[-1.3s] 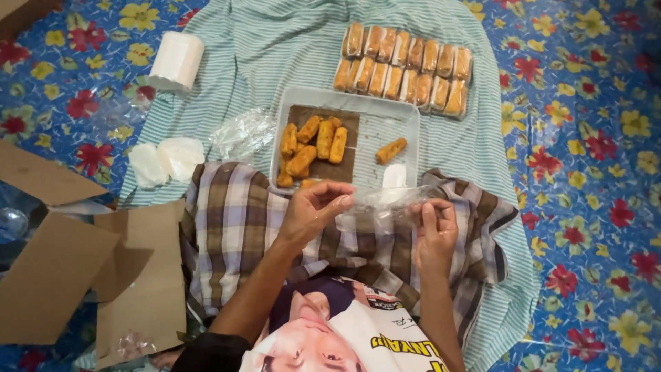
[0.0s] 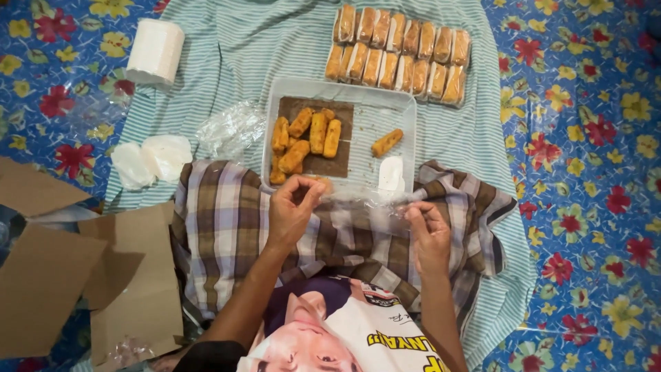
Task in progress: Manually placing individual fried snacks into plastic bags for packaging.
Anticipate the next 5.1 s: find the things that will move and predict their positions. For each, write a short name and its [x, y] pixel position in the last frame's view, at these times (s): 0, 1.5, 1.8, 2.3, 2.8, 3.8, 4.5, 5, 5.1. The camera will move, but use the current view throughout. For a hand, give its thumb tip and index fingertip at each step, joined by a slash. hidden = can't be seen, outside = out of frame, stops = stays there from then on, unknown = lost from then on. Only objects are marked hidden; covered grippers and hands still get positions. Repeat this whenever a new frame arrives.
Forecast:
clear plastic bag: [367, 208] [371, 207] [368, 210] [361, 199] [354, 211] [359, 222] [337, 222] [367, 220] [368, 222]
left hand: [323, 185]/[321, 186] [346, 207]/[347, 207] [336, 204]/[334, 192] [332, 205]/[326, 184] [334, 203]/[332, 187] [337, 197]/[335, 200] [312, 186]/[314, 180] [156, 167]/[151, 166] [155, 162]/[146, 165]
right hand: [411, 209]/[410, 207] [400, 214]/[407, 201] [402, 215]/[409, 199] [414, 216]/[429, 186] [367, 185]/[367, 182] [374, 186]/[376, 189] [359, 219]/[362, 205] [382, 212]/[387, 203] [385, 214]/[392, 204]

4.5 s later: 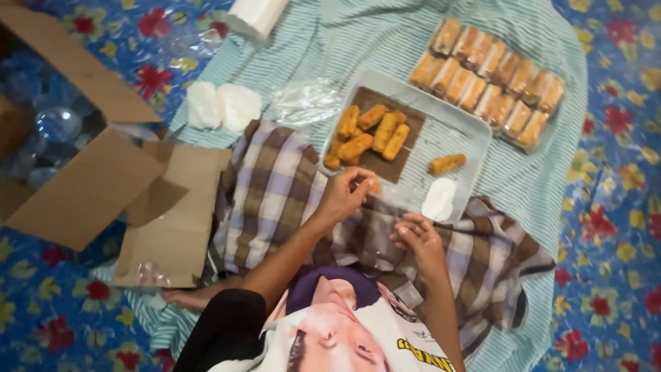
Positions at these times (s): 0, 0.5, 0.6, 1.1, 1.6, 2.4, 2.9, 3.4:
clear plastic bag: [381, 224] [406, 232] stops
white oval paper liner: [239, 105] [239, 105] [239, 105] [238, 102] [246, 93] [411, 194] [413, 177] [412, 179]
left hand: [371, 182]/[374, 177] [224, 114]/[220, 111] [224, 109]/[214, 108] [234, 121]/[233, 121] [223, 93]/[218, 97] [405, 192]/[407, 170] [397, 175]/[398, 168] [399, 171]/[400, 164]
right hand: [402, 229]/[407, 216] [423, 230]/[430, 223] [426, 233]/[433, 225] [435, 235]/[449, 226] [446, 238]/[457, 228] [425, 193]/[427, 188] [457, 190]/[462, 183] [488, 227]/[500, 221]

